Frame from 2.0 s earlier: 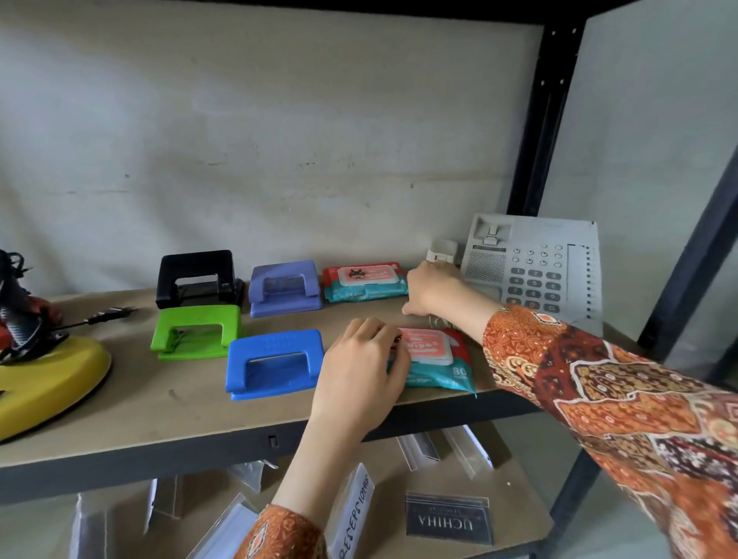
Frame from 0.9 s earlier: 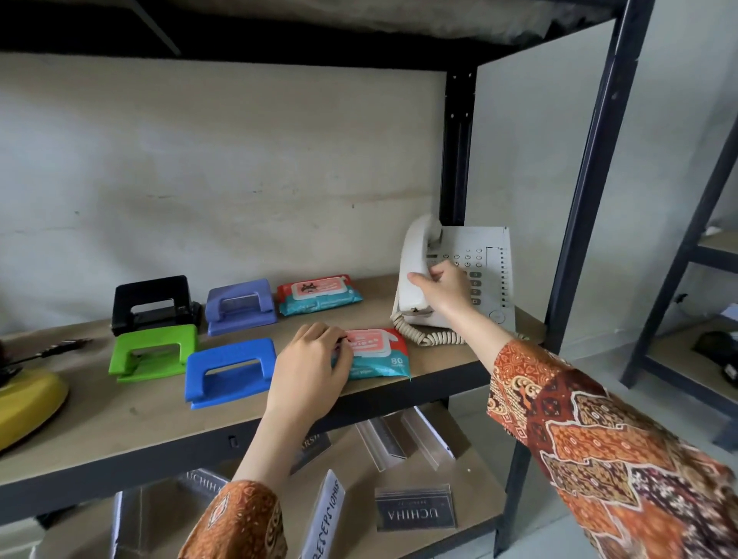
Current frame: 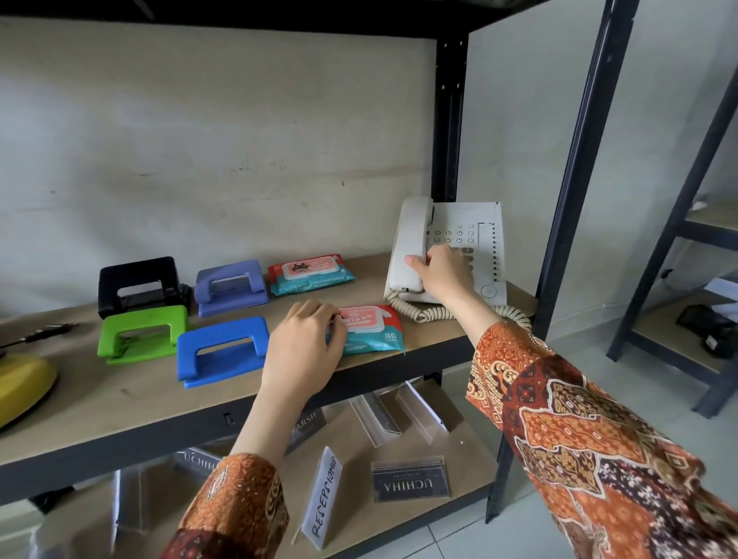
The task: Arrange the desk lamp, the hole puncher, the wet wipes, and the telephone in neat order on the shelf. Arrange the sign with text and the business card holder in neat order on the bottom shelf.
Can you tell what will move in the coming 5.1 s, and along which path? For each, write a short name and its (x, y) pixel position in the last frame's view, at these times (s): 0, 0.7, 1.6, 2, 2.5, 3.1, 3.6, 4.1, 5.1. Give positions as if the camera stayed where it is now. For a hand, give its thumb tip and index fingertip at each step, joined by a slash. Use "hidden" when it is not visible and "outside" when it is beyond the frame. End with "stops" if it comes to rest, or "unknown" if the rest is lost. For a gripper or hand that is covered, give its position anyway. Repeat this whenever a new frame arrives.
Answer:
white telephone handset: (411, 243) (409, 243) (385, 246) (390, 245) (390, 245) (390, 245) hidden hidden hidden
white telephone base with keypad: (454, 251) (448, 251) (411, 246) (421, 248) (421, 248) (421, 248) hidden hidden hidden
left hand: (343, 316)/(336, 310) (343, 313)/(339, 308) (375, 312)/(367, 307) (375, 312)/(364, 306) (372, 317)/(366, 306) outside outside outside (86, 526)/(113, 492)
right hand: (407, 255)/(425, 270) (459, 247)/(497, 233) (441, 237)/(438, 220) (476, 302)/(467, 291) (485, 301)/(461, 275) outside/(302, 555) outside (241, 546)/(237, 538) (242, 540)/(242, 538)

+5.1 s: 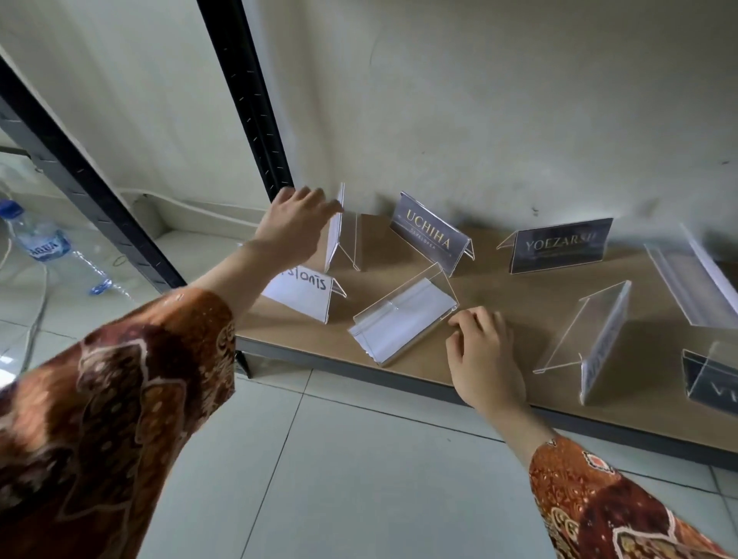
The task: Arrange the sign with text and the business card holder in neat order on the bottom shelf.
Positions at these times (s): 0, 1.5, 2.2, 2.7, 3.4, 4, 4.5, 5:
white sign with bold handwritten 'Resepsionis': (295, 289) (284, 285) (279, 281) stops
white sign with thin handwritten 'Resepsionis': (338, 228) (322, 237) stops
white sign with faint handwritten 'Resepsionis': (402, 316) (402, 316) (412, 308) (417, 294) (413, 312) (428, 313) stops
dark UCHIHA tent-shaped name sign: (430, 233) (430, 233) (430, 233) (430, 233) (430, 233) (438, 240) (434, 259) (431, 255)
left hand: (309, 229)/(336, 209) (341, 291)/(325, 277) (437, 325)/(424, 274) (428, 310)/(430, 258) (423, 291)/(433, 289) (462, 245)/(460, 221) (476, 255)/(459, 234) (451, 252)/(460, 239)
right hand: (463, 332)/(457, 331) (461, 332)/(456, 331) (469, 353)/(476, 346) (472, 353)/(477, 347) stops

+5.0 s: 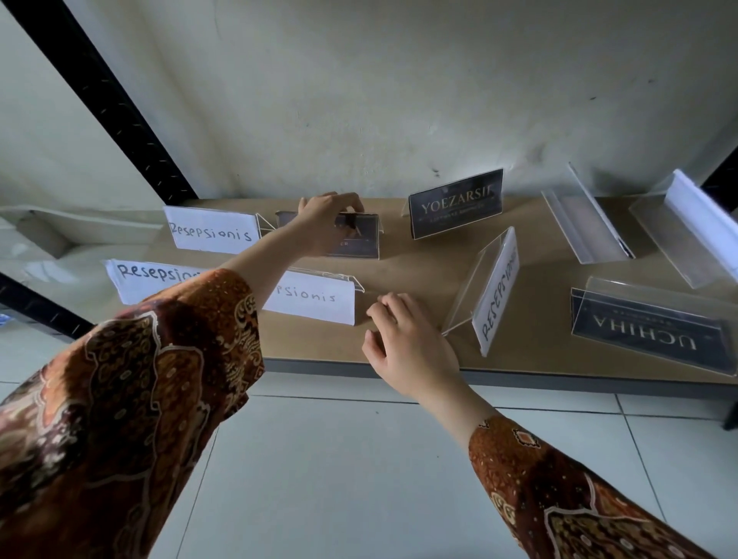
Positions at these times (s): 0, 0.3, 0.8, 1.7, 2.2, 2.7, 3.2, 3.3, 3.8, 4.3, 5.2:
dark YOEZARSIF name sign: (455, 204) (455, 204) (455, 204) (464, 209) (472, 222) stops
white sign with capital 'RESEPSIONIS': (495, 290) (495, 290) (495, 290) (495, 290) (495, 290) (477, 295) (459, 288) (458, 287) (450, 288) stops
two-sided RESEPSIONIS / UCHIHA sign: (653, 326) (653, 326) (653, 326) (653, 326) (653, 326) (653, 326) (653, 326) (653, 326) (649, 322) (669, 296) (701, 327)
left hand: (348, 228)/(357, 213) (363, 236)/(354, 209) (351, 295)/(347, 264) (436, 201)/(449, 192) (464, 207)/(473, 185) (487, 295)/(474, 264) (456, 290)/(472, 258) (461, 289)/(477, 248) (570, 340)/(571, 335) (565, 342)/(556, 330) (559, 342)/(551, 330)
right hand: (373, 329)/(380, 325) (377, 329)/(382, 323) (444, 326)/(432, 319) (525, 317)/(525, 331) (523, 319)/(520, 328) (527, 320)/(520, 325) (526, 321)/(519, 326) (528, 322)/(519, 326) (640, 353)/(656, 291) (673, 320)/(650, 271) (620, 205)/(623, 224)

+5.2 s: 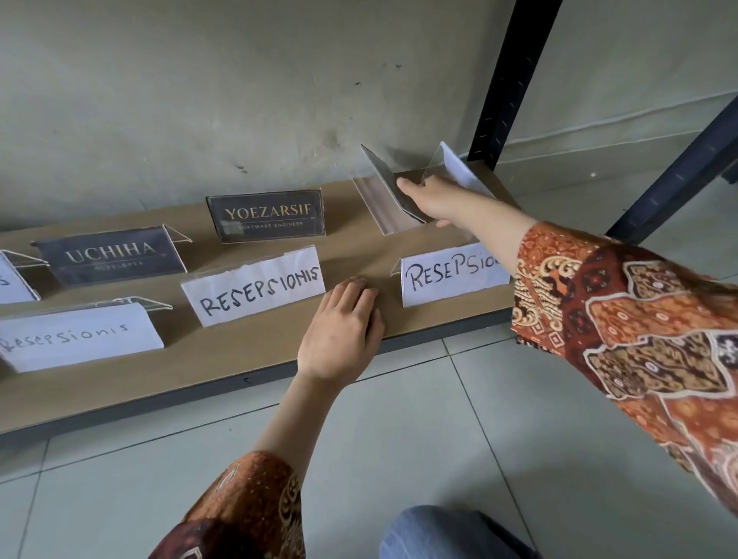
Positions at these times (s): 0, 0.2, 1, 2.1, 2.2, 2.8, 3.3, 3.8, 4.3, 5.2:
white sign with thin handwritten 'Resepsionis': (12, 280) (12, 280) (12, 280) (12, 280) (12, 280) (12, 280) (12, 280) (12, 280) (12, 280) outside
dark UCHIHA Developer name sign: (390, 192) (389, 192) (382, 198) (400, 224) stops
dark UCHIHA name sign with white back: (461, 173) (461, 173) (461, 173) (469, 187) (469, 186) (488, 203) (493, 199) (498, 202) stops
left hand: (371, 310)/(369, 300) (370, 310)/(369, 301) (371, 310)/(370, 301) (374, 306)/(372, 296) (373, 306)/(372, 294) (372, 310)/(370, 299) (372, 311)/(370, 298) (253, 343)/(273, 324) outside outside
right hand: (400, 178)/(415, 193) (387, 190)/(412, 196) (402, 220)/(402, 197) (497, 171)/(450, 164) (508, 168)/(446, 173) (492, 203)/(484, 186) (490, 200)/(486, 163) (298, 250)/(294, 253) (56, 421)/(39, 401) (51, 412)/(37, 393)

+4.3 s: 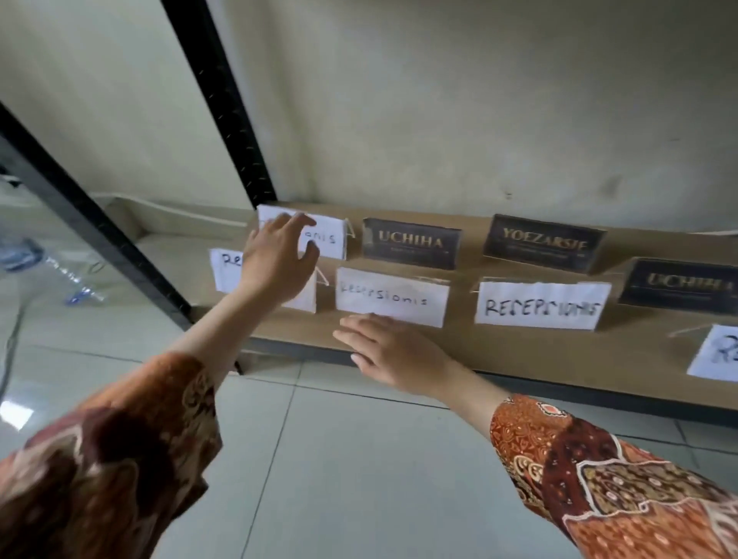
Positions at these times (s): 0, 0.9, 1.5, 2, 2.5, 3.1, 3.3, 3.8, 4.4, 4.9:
white sign with bold handwritten 'Resepsionis': (261, 280) (261, 280) (265, 279) (276, 249) (280, 234) (273, 234) stops
white sign with thin handwritten 'Resepsionis': (304, 232) (298, 208) stops
white sign with faint handwritten 'Resepsionis': (392, 297) (392, 297) (392, 297) (392, 297) (392, 297) (392, 297) (392, 297) (392, 297) (392, 297) (388, 270)
dark UCHIHA tent-shaped name sign: (411, 243) (411, 243) (411, 243) (411, 243) (411, 243) (411, 243) (411, 243) (400, 224) (395, 216) (395, 216)
left hand: (310, 239)/(311, 221) (301, 207)/(301, 187) (319, 286)/(306, 257) (300, 255)/(309, 226) (302, 240)/(308, 213) (370, 217)/(379, 202) (408, 222)/(414, 197) (397, 216)/(402, 209) (445, 251)/(432, 238) (417, 271)/(413, 248)
right hand: (357, 353)/(344, 334) (353, 345)/(340, 327) (356, 345)/(341, 327) (359, 346)/(341, 328) (365, 343)/(342, 327) (474, 345)/(458, 334) (475, 350)/(456, 330) (471, 356)/(457, 331) (470, 356)/(459, 330) (477, 351)/(464, 333)

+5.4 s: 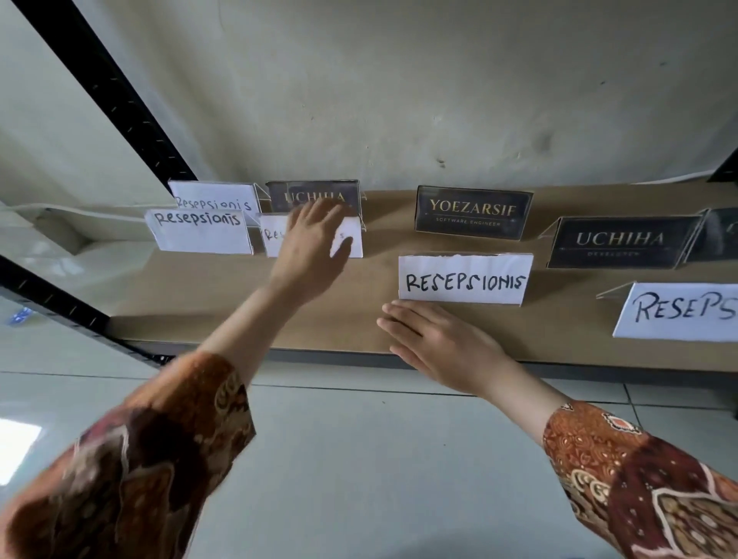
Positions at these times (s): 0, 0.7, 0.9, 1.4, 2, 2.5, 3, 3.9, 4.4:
dark YOEZARSIF name sign: (473, 212) (466, 211) (433, 201) (407, 200) (406, 191) stops
white sign with capital 'RESEPSIONIS': (465, 279) (465, 279) (465, 279) (465, 279) (421, 240) (409, 228) stops
two-sided RESEPSIONIS / UCHIHA sign: (680, 312) (680, 312) (680, 312) (680, 312) (680, 312) (680, 312) (680, 312) (680, 312) (709, 316)
dark UCHIHA Developer name sign: (623, 242) (623, 242) (623, 242) (623, 242) (623, 242) (623, 242) (614, 240) (509, 192) (524, 195)
left hand: (346, 242)/(348, 216) (377, 302)/(374, 286) (375, 300)/(374, 285) (375, 300)/(372, 288) (374, 299)/(371, 284) (376, 302)/(370, 287) (394, 299)/(391, 286) (446, 293)/(451, 280) (453, 298)/(456, 283)
right hand: (392, 340)/(387, 320) (466, 214)/(464, 193) (433, 204)/(427, 184) (405, 189)/(407, 166) (423, 256)/(412, 222) (410, 242)/(400, 205) (565, 254)/(559, 208) (510, 187)/(499, 169) (645, 333)/(619, 293)

